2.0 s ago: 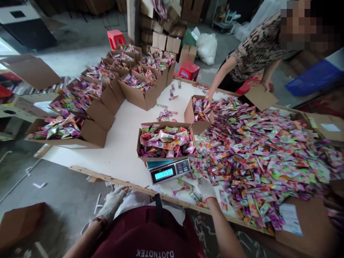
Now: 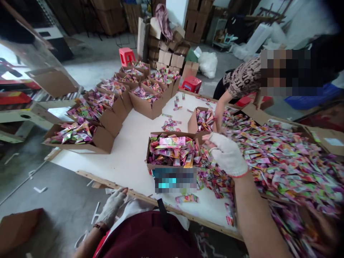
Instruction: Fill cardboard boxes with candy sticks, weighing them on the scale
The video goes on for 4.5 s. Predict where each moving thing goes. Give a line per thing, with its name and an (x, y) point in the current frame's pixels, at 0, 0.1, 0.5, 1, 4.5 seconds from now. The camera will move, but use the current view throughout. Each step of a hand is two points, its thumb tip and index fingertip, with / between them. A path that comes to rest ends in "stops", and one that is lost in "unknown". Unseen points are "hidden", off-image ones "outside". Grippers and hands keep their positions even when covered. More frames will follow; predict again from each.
handful of candy sticks: hidden hidden (173, 140) (215, 126) hidden
right hand: (208, 142)/(200, 139) (203, 148)/(197, 145) (185, 141)/(177, 139) (207, 140)/(214, 135) unknown

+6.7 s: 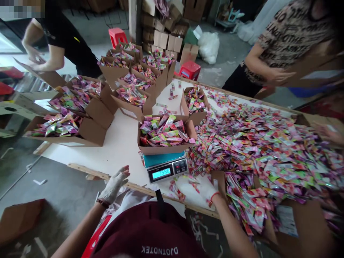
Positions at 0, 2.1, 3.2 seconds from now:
left hand: (128, 170)/(129, 167) (131, 179)/(130, 175) (144, 136)/(145, 130)
right hand: (192, 177)/(193, 173) (178, 191)/(180, 190) (174, 135)/(171, 136)

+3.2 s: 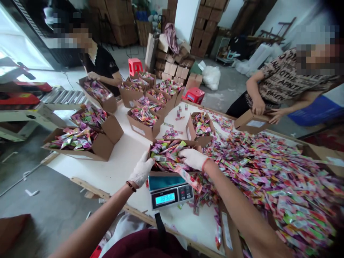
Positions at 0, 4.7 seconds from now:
open cardboard box of candy sticks: (171, 157) (134, 124)
left hand: (155, 157)/(155, 150) (130, 207)/(132, 204)
right hand: (183, 158)/(179, 158) (243, 167)/(237, 162)

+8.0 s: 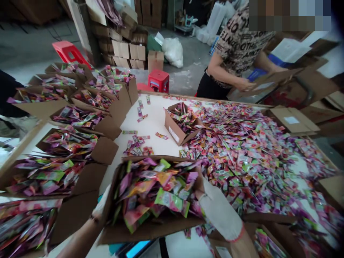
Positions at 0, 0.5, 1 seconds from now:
open cardboard box of candy sticks: (155, 195) (126, 220) (126, 220)
right hand: (194, 188)/(188, 176) (180, 192)/(185, 179) (190, 195)/(191, 184)

